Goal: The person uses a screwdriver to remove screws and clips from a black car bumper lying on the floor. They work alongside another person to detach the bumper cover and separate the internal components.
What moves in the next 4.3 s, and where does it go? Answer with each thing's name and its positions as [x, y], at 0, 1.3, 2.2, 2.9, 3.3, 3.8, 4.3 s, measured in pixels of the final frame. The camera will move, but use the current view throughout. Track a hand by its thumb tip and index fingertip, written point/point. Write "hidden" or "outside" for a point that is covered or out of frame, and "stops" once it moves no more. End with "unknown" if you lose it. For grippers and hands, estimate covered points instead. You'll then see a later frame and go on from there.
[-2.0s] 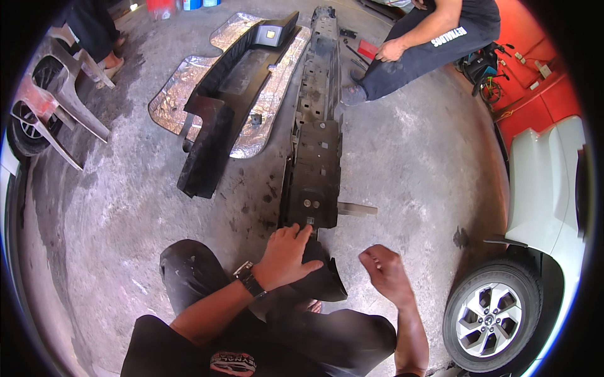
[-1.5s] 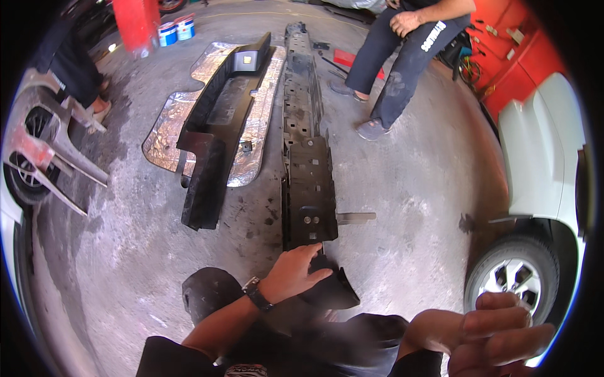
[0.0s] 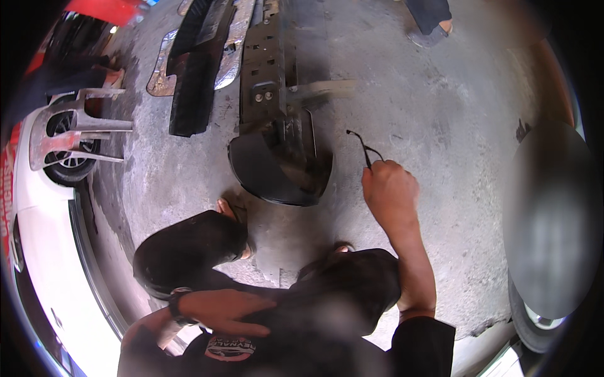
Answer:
black car bumper with metal beam: [268, 99] [239, 95] [240, 89] [249, 85] [263, 96] [266, 99] [253, 105]
black-framed glasses: [369, 155] [320, 278] [286, 277] [296, 282] [321, 294] stops
left hand: [263, 326]/[276, 302] [246, 153]/[250, 137] [259, 150]/[253, 136] [236, 135]/[245, 130] [268, 158]/[231, 129] [245, 141]/[234, 122] [287, 206]/[290, 185]
right hand: [371, 171]/[377, 181] [325, 270]/[331, 285] [284, 276]/[298, 283] [264, 301]/[279, 293] [270, 326]/[274, 318] [272, 332]/[272, 324] [274, 325]/[275, 320]

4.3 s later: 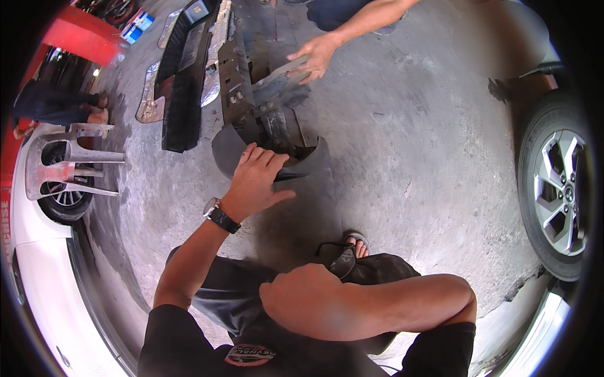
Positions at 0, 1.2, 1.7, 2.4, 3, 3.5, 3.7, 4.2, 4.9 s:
black car bumper with metal beam: [241, 90] [231, 92] [230, 88] [233, 81] [231, 80] [233, 77] [233, 76] [233, 73] [237, 86]
black-framed glasses: [340, 260] [335, 251] [309, 244] [280, 259] [278, 249] [284, 247] [279, 251] [277, 252] [271, 257]
left hand: [285, 185]/[285, 160] [246, 169]/[210, 141] [245, 159]/[224, 137] [252, 156]/[237, 133] [251, 155]/[243, 134] [253, 153]/[241, 132] [256, 153]/[244, 130] [253, 154]/[244, 132] [246, 155]/[242, 135]
right hand: [292, 309]/[292, 303] [287, 294]/[299, 281] [289, 279]/[295, 270] [295, 267]/[301, 256] [299, 261]/[307, 251] [302, 258]/[311, 248] [300, 260]/[309, 250] [298, 261]/[305, 252] [298, 271]/[300, 262]

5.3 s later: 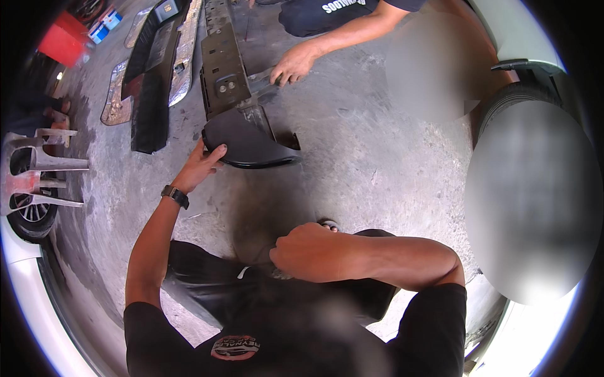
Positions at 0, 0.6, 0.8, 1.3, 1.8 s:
black car bumper with metal beam: [226, 77] [214, 72] [215, 72] [205, 74] [211, 72]
black-framed glasses: [269, 266] [266, 256] [273, 244] [280, 240] [269, 243]
left hand: [224, 146]/[213, 135] [229, 146]/[209, 132] [244, 151]/[206, 125] [251, 168]/[214, 119] [249, 168]/[212, 117]
right hand: [301, 265]/[300, 259] [293, 260]/[295, 250] [299, 248]/[303, 240] [300, 246]/[304, 239] [292, 247]/[296, 239]

